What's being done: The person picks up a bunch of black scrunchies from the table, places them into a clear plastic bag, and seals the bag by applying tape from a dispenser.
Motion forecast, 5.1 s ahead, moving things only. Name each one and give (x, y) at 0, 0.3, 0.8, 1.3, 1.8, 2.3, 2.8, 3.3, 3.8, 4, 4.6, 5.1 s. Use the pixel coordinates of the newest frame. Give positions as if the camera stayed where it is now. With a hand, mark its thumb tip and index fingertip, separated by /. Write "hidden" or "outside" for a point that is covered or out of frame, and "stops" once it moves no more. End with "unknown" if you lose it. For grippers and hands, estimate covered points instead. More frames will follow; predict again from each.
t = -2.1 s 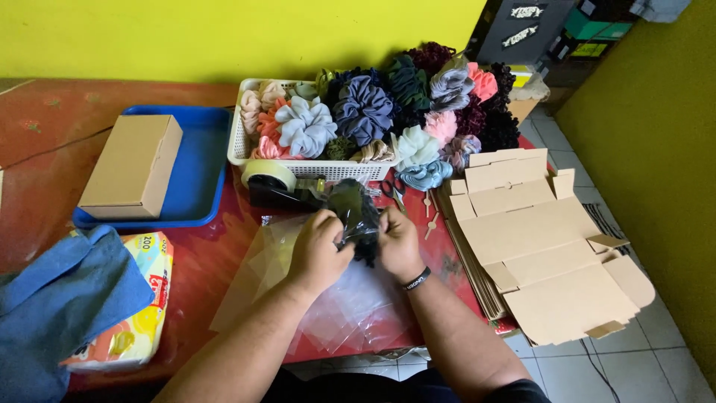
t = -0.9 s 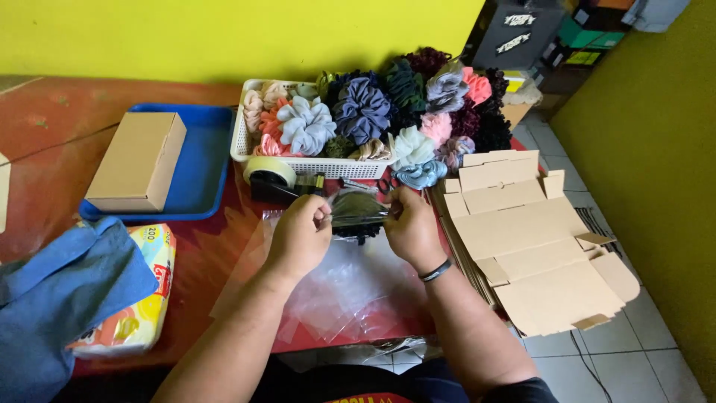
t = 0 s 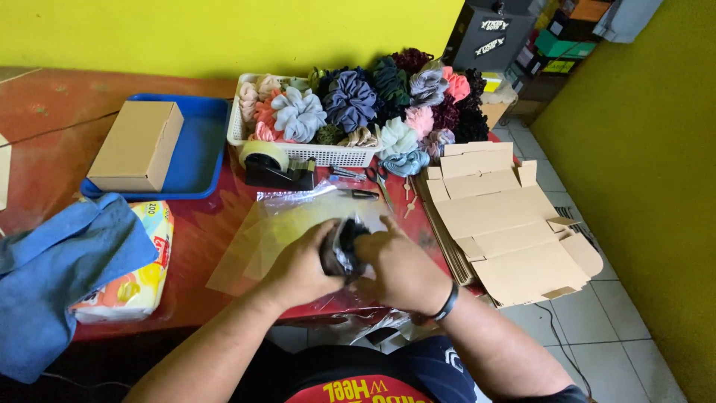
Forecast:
bunch of black scrunchies: (346, 247) (338, 259) (332, 322) (340, 339) (340, 335) (355, 327) (335, 279) (354, 262) (336, 301) (343, 324) (335, 289) (331, 286)
clear plastic bag: (341, 250) (334, 262) (336, 323) (344, 339) (344, 335) (355, 323) (341, 274) (357, 255) (338, 289) (345, 315) (340, 283) (334, 279)
left hand: (354, 282)/(346, 224) (336, 291)/(335, 238) (342, 349)/(349, 287) (355, 372)/(354, 304) (345, 332)/(353, 307) (336, 301)/(345, 298) (316, 251)/(318, 253) (324, 250)/(302, 213) (332, 321)/(353, 286) (331, 336)/(357, 299) (316, 255)/(316, 261) (315, 253)/(312, 259)
right hand: (354, 287)/(359, 263) (363, 294)/(368, 281) (350, 350)/(340, 306) (353, 376)/(356, 364) (366, 320)/(375, 319) (374, 310)/(387, 308) (386, 267)/(391, 266) (352, 272)/(369, 239) (389, 279)/(386, 240) (369, 285)/(368, 273) (376, 263)/(376, 259) (360, 276)/(356, 274)

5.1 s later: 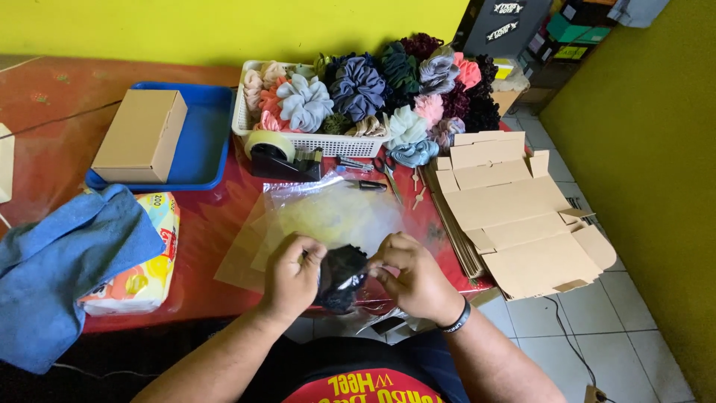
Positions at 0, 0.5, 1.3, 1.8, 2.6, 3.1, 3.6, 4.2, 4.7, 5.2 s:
bunch of black scrunchies: (340, 278) (334, 266) (339, 209) (342, 221) (334, 213) (334, 213) (335, 207) (335, 210) (335, 185) (343, 176)
clear plastic bag: (343, 271) (338, 259) (339, 202) (342, 211) (336, 204) (336, 206) (335, 201) (336, 205) (335, 185) (344, 176)
left hand: (323, 245)/(321, 251) (313, 233)/(313, 240) (331, 180)/(329, 180) (345, 194)/(335, 184) (314, 174)/(322, 183) (316, 173)/(323, 180) (316, 173)/(320, 179) (317, 177)/(319, 174) (346, 205)/(326, 181) (346, 211)/(336, 192)
right hand: (369, 268)/(366, 266) (379, 245)/(379, 208) (356, 172)/(349, 168) (345, 185)/(347, 187) (368, 171)/(363, 178) (362, 182)/(366, 183) (363, 179)/(360, 173) (343, 194)/(344, 182) (333, 207)/(340, 187) (339, 202)/(346, 180)

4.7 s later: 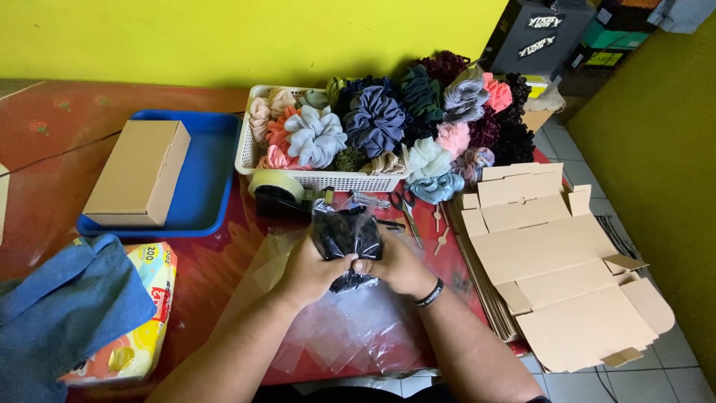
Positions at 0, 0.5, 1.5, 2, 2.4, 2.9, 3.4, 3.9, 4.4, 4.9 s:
bunch of black scrunchies: (347, 236) (356, 227) (351, 255) (353, 261) (360, 271) (353, 280) (350, 278) (354, 273) (353, 284) (358, 286)
clear plastic bag: (347, 236) (357, 227) (352, 251) (354, 255) (360, 263) (353, 271) (351, 270) (354, 266) (353, 276) (358, 279)
left hand: (359, 261)/(337, 230) (358, 267)/(348, 243) (357, 257)/(347, 232) (322, 226)/(322, 227) (355, 251)/(345, 229) (345, 242)/(343, 238) (339, 237)/(340, 235) (336, 237)/(338, 233) (327, 248)/(336, 249) (344, 253)/(336, 241)
right hand: (344, 264)/(353, 237) (351, 258)/(359, 230) (369, 233)/(364, 225) (383, 225)/(384, 222) (379, 228)/(381, 224) (369, 235)/(371, 233) (364, 240)/(366, 232) (372, 235)/(373, 234) (376, 241)/(372, 244) (376, 244)/(369, 251)

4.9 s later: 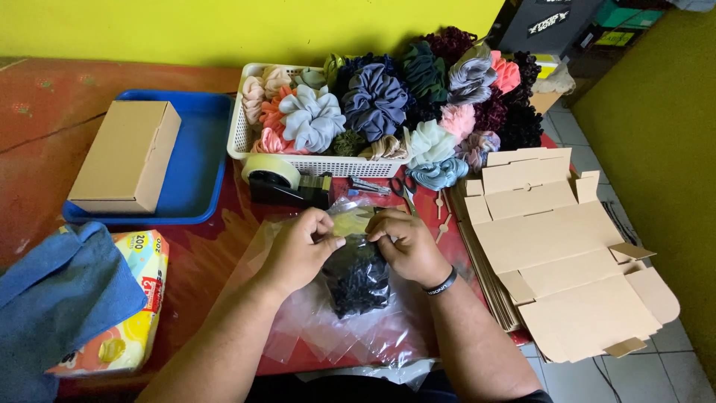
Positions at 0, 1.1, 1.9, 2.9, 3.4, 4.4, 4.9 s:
bunch of black scrunchies: (357, 276) (351, 259) (352, 256) stops
clear plastic bag: (357, 269) (351, 254) (352, 252) (351, 253) (352, 251) (354, 253) (353, 246)
strip of clear tape: hidden hidden (316, 166) (331, 175) (327, 180) (353, 184) (368, 186)
left hand: (342, 242)/(333, 229) (320, 231)/(322, 231) (313, 234)/(316, 234) (315, 235)/(316, 233) (314, 236)/(316, 235) (314, 237)/(316, 235) (323, 228)/(323, 227)
right hand: (376, 233)/(368, 241) (321, 177)/(324, 180) (322, 171)/(324, 163) (336, 180)/(343, 171) (337, 182)/(338, 180) (335, 185)/(334, 186) (386, 188)/(382, 181)

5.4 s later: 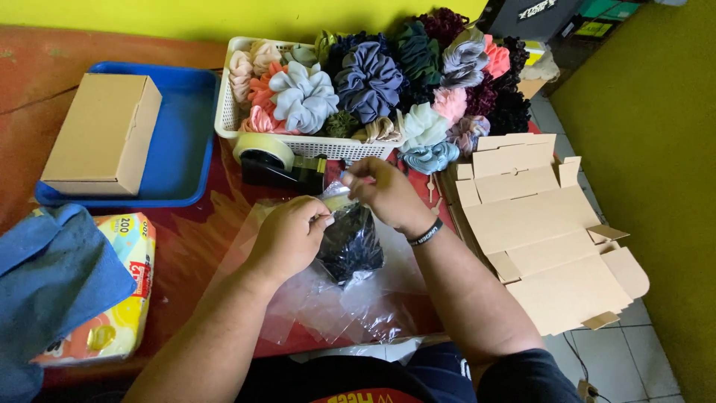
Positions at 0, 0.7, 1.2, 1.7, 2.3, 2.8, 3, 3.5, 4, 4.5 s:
bunch of black scrunchies: (350, 244) (346, 257) (349, 238) (358, 229) (347, 231) (346, 237) stops
clear plastic bag: (349, 236) (346, 246) (350, 230) (358, 223) (351, 224) (350, 229) stops
strip of clear tape: (343, 177) (352, 199) (367, 195) (369, 195) (384, 194) (401, 135) stops
left hand: (325, 219)/(327, 219) (330, 223)/(330, 220) (332, 214)/(330, 207) (336, 220)/(335, 204) (328, 207)/(328, 206) (331, 210)/(331, 212) stops
right hand: (346, 182)/(349, 172) (362, 220)/(359, 191) (372, 220)/(383, 175) (380, 202)/(390, 171) (401, 191)/(406, 181) (400, 149)/(404, 148) (400, 151)/(407, 146) (399, 149)/(410, 146) (397, 150)/(403, 150) (408, 157)/(410, 165)

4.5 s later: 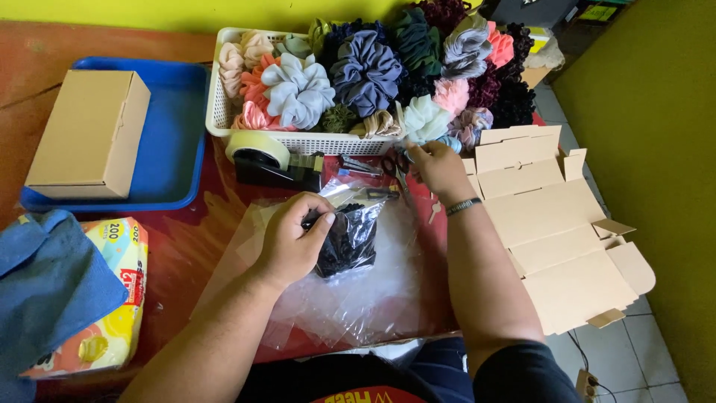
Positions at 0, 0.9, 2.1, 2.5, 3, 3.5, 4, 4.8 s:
bunch of black scrunchies: (346, 240) (342, 238) (353, 217) (356, 225) (347, 213) (338, 209) (341, 210) (343, 230)
clear plastic bag: (348, 232) (342, 230) (353, 216) (357, 224) (349, 211) (344, 202) (349, 201) (344, 221)
left hand: (331, 214)/(329, 217) (331, 213)/(333, 216) (370, 248)/(355, 203) (363, 255)/(353, 211) (364, 241)/(348, 195) (361, 233)/(342, 192) (357, 237)/(339, 195) (326, 206)/(331, 198)
right hand: (409, 152)/(411, 160) (352, 250)/(355, 217) (359, 235)/(369, 210) (356, 255)/(356, 230) (360, 238)/(359, 199) (367, 220)/(373, 207) (390, 211)/(397, 168) (367, 202)/(366, 205)

